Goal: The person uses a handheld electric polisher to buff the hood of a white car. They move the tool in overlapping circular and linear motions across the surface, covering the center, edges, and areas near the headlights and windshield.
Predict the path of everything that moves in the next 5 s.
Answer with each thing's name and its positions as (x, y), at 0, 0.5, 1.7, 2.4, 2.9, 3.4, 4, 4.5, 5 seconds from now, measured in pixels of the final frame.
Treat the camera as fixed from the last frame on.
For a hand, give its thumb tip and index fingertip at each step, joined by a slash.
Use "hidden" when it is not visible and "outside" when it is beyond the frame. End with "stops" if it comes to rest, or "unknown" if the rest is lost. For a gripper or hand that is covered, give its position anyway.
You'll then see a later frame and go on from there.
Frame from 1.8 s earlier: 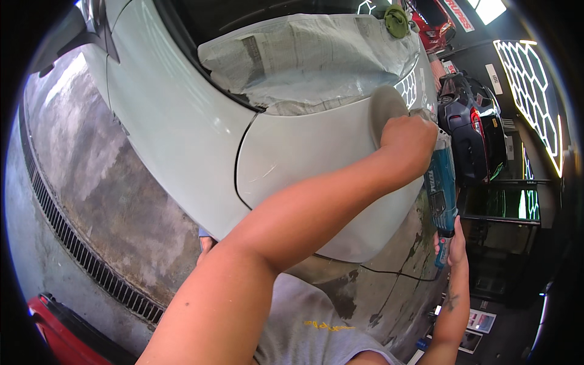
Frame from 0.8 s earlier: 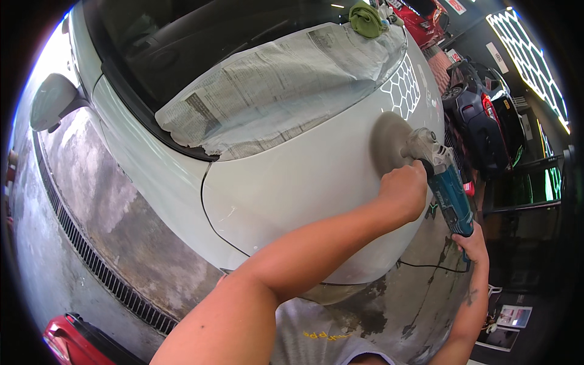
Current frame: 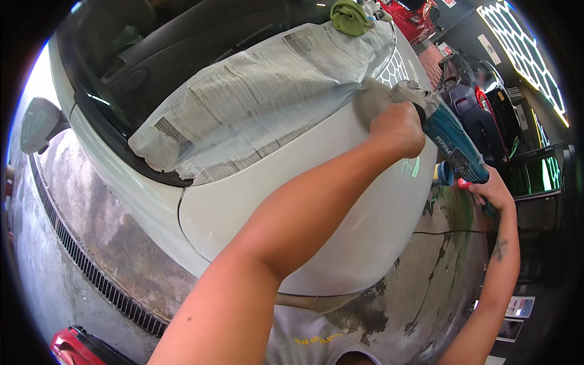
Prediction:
teal electric polisher: (433, 120) (418, 151) (362, 215) (425, 150) (397, 228) (292, 272) (379, 308) (266, 286) (398, 250)
left hand: (412, 137)/(406, 133) (390, 188)/(384, 174) (296, 275)/(292, 239) (400, 158)/(401, 155) (357, 252)/(361, 235) (233, 322)/(227, 293) (353, 328)/(359, 313) (202, 313)/(201, 284) (376, 249)/(380, 230)
right hand: (472, 190)/(472, 176) (457, 232)/(460, 214) (404, 301)/(416, 270) (440, 229)/(444, 228) (392, 305)/(397, 299) (346, 343)/(358, 313) (349, 359)/(353, 357) (315, 358)/(316, 329) (403, 310)/(383, 312)

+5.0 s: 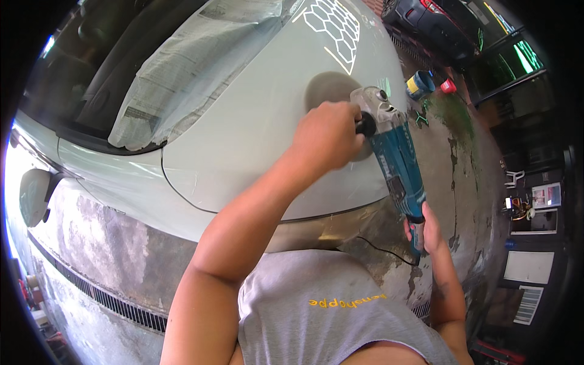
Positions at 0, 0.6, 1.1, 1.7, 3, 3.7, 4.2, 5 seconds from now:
teal electric polisher: (385, 137) (385, 108) (374, 132) (356, 114) (380, 145) (398, 196) (388, 204) (279, 178)
left hand: (357, 137)/(352, 119) (358, 103)/(351, 88) (343, 139)/(338, 120) (321, 129)/(314, 109) (347, 163)/(339, 149) (367, 221)/(375, 202) (352, 237)/(359, 218) (234, 244)/(223, 219)
right hand: (425, 201)/(408, 213) (425, 170)/(409, 185) (415, 207)/(399, 212) (411, 189)/(408, 170) (424, 221)/(411, 223) (416, 268)/(404, 267) (412, 274)/(399, 268) (392, 249)/(387, 219)

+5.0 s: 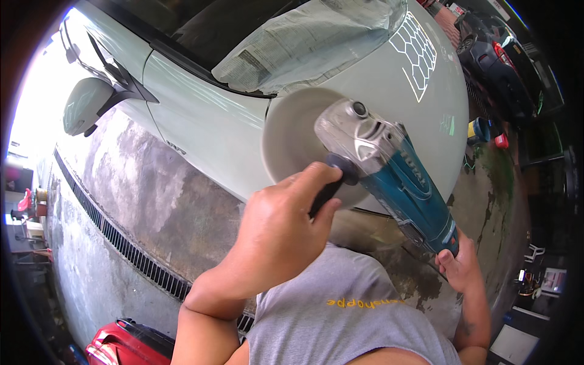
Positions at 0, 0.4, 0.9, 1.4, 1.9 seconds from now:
teal electric polisher: (379, 162) (422, 156) (372, 160) (438, 228) (352, 219)
left hand: (331, 204)/(333, 177) (387, 178)/(390, 155) (329, 203)/(337, 180) (420, 240)/(430, 223) (297, 243)/(301, 208)
right hand: (445, 253)/(438, 233) (464, 242)/(457, 228) (447, 247)/(434, 227) (440, 297)/(418, 297) (376, 298)/(369, 276)

